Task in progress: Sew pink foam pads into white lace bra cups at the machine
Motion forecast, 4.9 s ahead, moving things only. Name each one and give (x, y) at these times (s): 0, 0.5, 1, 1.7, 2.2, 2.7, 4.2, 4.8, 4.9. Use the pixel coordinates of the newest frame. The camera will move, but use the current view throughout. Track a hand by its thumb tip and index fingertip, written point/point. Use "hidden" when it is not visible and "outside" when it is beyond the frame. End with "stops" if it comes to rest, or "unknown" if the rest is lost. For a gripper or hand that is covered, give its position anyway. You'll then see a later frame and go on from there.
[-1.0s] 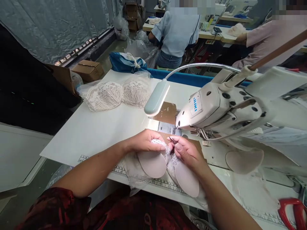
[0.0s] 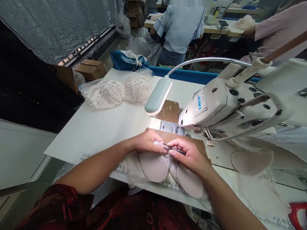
small black thread snips: (174, 149) (171, 150) (174, 145) (175, 141) (175, 148) (170, 142) (169, 147) (174, 148) (175, 148)
left hand: (169, 153)/(159, 153) (168, 153)/(168, 153) (155, 146)/(157, 143) (167, 146)/(164, 148) (169, 146)/(165, 150) (169, 148)/(168, 152) (166, 153)/(160, 155) (155, 143)/(153, 142) (155, 148)/(157, 142)
right hand: (169, 150)/(167, 148) (164, 150)/(163, 139) (167, 145)/(165, 145) (177, 141)/(170, 137) (170, 148)/(167, 144) (169, 146)/(167, 140) (169, 148)/(167, 149) (169, 148)/(167, 152) (168, 148)/(168, 152)

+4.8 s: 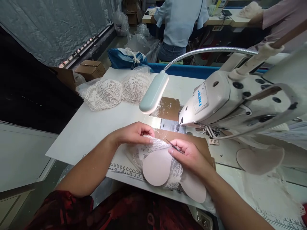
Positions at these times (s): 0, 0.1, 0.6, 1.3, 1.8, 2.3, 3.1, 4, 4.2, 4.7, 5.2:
white lace bra piece with two pink foam pads: (170, 170) (170, 170) (170, 169) (171, 169) (171, 167) (170, 171) (170, 172) (150, 152) (117, 98) (112, 92) (113, 94)
small black thread snips: (175, 147) (175, 147) (174, 147) (175, 147) (174, 143) (173, 149) (170, 144) (177, 146) (151, 121) (205, 139) (245, 152)
white lace bra cup with pink foam pad: (260, 161) (260, 161) (260, 161) (260, 161) (260, 161) (260, 161) (260, 161) (260, 161) (260, 161) (260, 161) (240, 179)
left hand: (154, 143)/(153, 142) (154, 148)/(156, 142) (158, 148)/(161, 136) (165, 150)/(165, 147) (166, 146)/(166, 148) (169, 151)/(161, 154) (169, 152)/(164, 153) (136, 143)/(138, 140) (105, 98)/(111, 94) (111, 110)/(108, 94) (122, 144)/(124, 133)
right hand: (169, 147)/(168, 151) (169, 148)/(168, 152) (168, 147)/(167, 150) (167, 146)/(165, 148) (178, 146)/(173, 143) (169, 149)/(164, 147) (171, 144)/(169, 147) (168, 149)/(164, 139) (145, 122)/(140, 111) (153, 126)/(144, 119) (248, 152)/(247, 148)

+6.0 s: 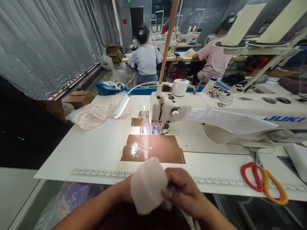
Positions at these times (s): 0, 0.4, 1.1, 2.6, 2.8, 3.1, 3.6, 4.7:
small black thread snips: (181, 147) (168, 152) (148, 154) (177, 145) stops
white lace bra cup with pink foam pad: hidden (134, 200) (113, 175) (133, 169) (133, 172) (160, 179) (145, 165) (136, 195)
white lace bra cup with pink foam pad: (149, 185) (150, 151) (126, 141) (126, 141) (126, 141) (123, 147) (96, 143) (96, 143)
left hand: (159, 204)/(162, 195) (133, 192)/(134, 198) (117, 161)/(125, 145) (128, 165)/(131, 152) (132, 171)/(132, 172) (124, 159)/(126, 149) (123, 177)/(125, 151) (137, 181)/(147, 166)
right hand: (164, 188)/(163, 192) (158, 153)/(161, 158) (145, 154)/(141, 152) (138, 168)/(137, 166) (137, 169)/(136, 166) (165, 166)/(163, 160) (142, 186)/(143, 188) (138, 203)/(144, 206)

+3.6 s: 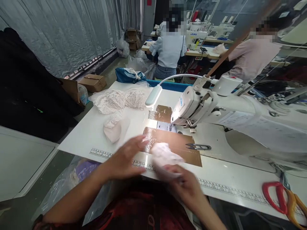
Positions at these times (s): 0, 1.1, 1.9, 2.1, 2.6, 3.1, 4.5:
white lace bra cup with pink foam pad: (166, 160) (158, 186) (163, 172) (165, 177) (160, 172) (163, 159) (155, 172)
left hand: (142, 166)/(146, 142) (161, 173)/(166, 161) (161, 176)/(165, 175) (162, 185)/(164, 185) (159, 163)/(155, 169) (142, 151)/(161, 152) (156, 170)/(157, 165)
right hand: (162, 179)/(162, 180) (163, 194)/(166, 198) (169, 168)/(167, 168) (166, 168)/(165, 170) (172, 166)/(164, 174) (173, 159)/(168, 161) (159, 163)/(161, 169)

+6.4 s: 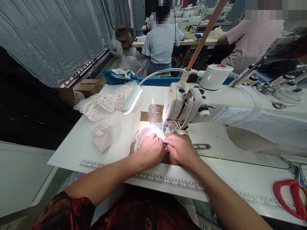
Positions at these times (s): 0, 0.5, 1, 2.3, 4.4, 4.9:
white lace bra cup with pink foam pad: (149, 138) (153, 140) (151, 134) (148, 129) (138, 169) (146, 173)
left hand: (165, 146)/(160, 148) (161, 137)/(165, 135) (159, 134)/(165, 130) (154, 138)/(150, 126) (131, 179)/(140, 160) unknown
right hand: (169, 143)/(162, 144) (173, 142)/(164, 139) (173, 142)/(164, 137) (169, 138)/(164, 133) (144, 191)/(142, 189) (151, 182)/(155, 182)

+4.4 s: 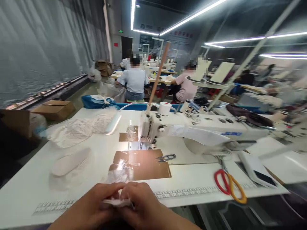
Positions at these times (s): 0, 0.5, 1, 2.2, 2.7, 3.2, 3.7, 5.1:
white lace bra cup with pink foam pad: (119, 188) (127, 189) (131, 187) (128, 185) (131, 184) (134, 179) (138, 174) (126, 198)
right hand: (125, 209)/(124, 206) (131, 194)/(135, 197) (141, 180)/(141, 165) (140, 177)/(137, 174) (140, 175)/(136, 174) (146, 172)/(143, 173) (149, 173)/(146, 174) (131, 183)/(134, 185)

